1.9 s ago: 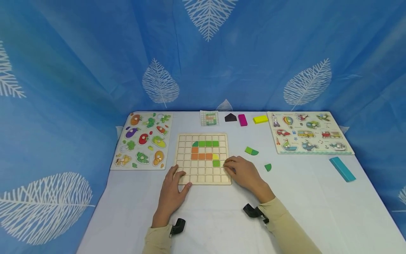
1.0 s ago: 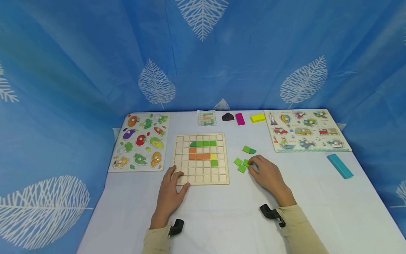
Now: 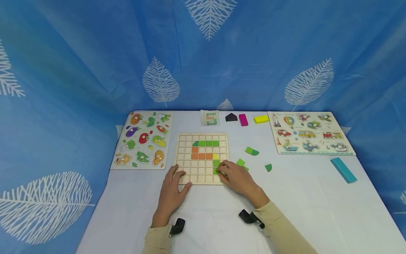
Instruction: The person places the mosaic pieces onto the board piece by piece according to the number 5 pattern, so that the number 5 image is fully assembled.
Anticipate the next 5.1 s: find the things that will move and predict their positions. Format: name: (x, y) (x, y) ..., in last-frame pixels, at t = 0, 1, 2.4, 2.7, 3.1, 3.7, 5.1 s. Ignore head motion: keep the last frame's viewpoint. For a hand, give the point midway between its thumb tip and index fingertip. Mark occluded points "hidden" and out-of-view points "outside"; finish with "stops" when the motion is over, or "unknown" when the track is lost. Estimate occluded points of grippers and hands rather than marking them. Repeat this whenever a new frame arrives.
dark green quarter-circle tile: (269, 167) (269, 168) (220, 178) (216, 178) stops
light green square tile: (246, 169) (246, 169) (246, 169) (246, 169) (246, 169) (244, 169) (209, 178)
right hand: (219, 174) (268, 169) (221, 179) (218, 181) (217, 182) (243, 173) (209, 182)

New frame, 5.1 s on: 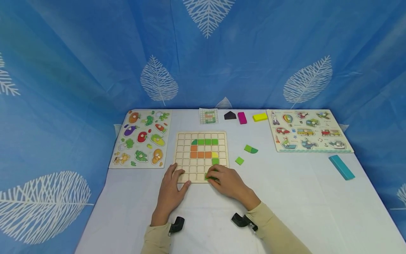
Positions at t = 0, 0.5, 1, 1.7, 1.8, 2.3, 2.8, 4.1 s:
light green square tile: (239, 161) (239, 161) (239, 161) (235, 162) (227, 166) (201, 178) stops
right hand: (208, 181) (214, 180) (243, 162) (235, 163) (227, 167) (201, 181) (202, 182) (254, 153)

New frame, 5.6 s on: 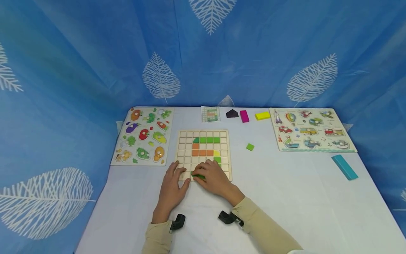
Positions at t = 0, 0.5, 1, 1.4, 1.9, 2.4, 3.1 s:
light green square tile: (250, 147) (250, 147) (250, 147) (250, 147) (218, 161) (195, 166) (194, 167)
right hand: (194, 178) (196, 178) (240, 160) (253, 149) (220, 162) (195, 170) (195, 173)

